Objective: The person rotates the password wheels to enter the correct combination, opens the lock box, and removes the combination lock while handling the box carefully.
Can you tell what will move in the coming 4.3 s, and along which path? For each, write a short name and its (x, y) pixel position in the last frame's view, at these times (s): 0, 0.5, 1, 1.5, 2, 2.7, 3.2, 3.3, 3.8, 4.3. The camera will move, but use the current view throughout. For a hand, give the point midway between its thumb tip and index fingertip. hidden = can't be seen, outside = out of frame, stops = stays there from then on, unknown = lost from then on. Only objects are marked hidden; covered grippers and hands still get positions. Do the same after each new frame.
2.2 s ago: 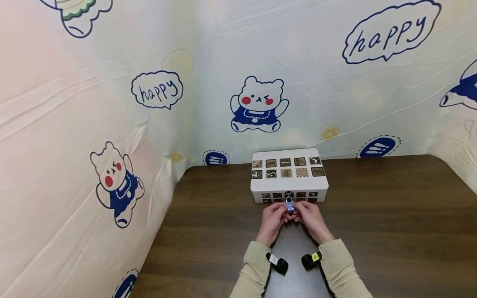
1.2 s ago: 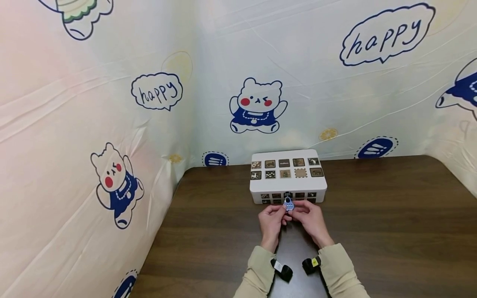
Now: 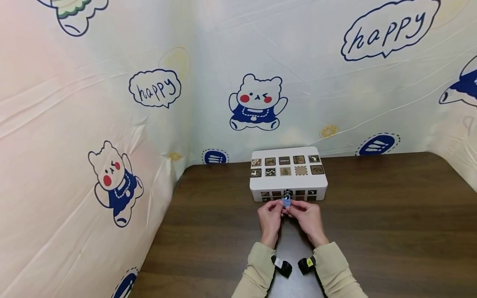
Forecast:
small blue combination padlock: (286, 201) (286, 199) (293, 203) (299, 217) (303, 223) (319, 221) (325, 223) (326, 223) (334, 224) (338, 224)
left hand: (276, 202) (276, 197) (284, 204) (290, 219) (294, 226) (309, 222) (316, 223) (317, 223) (323, 225) (328, 226)
right hand: (282, 206) (279, 205) (289, 205) (295, 220) (300, 227) (316, 224) (323, 225) (324, 226) (333, 227) (336, 227)

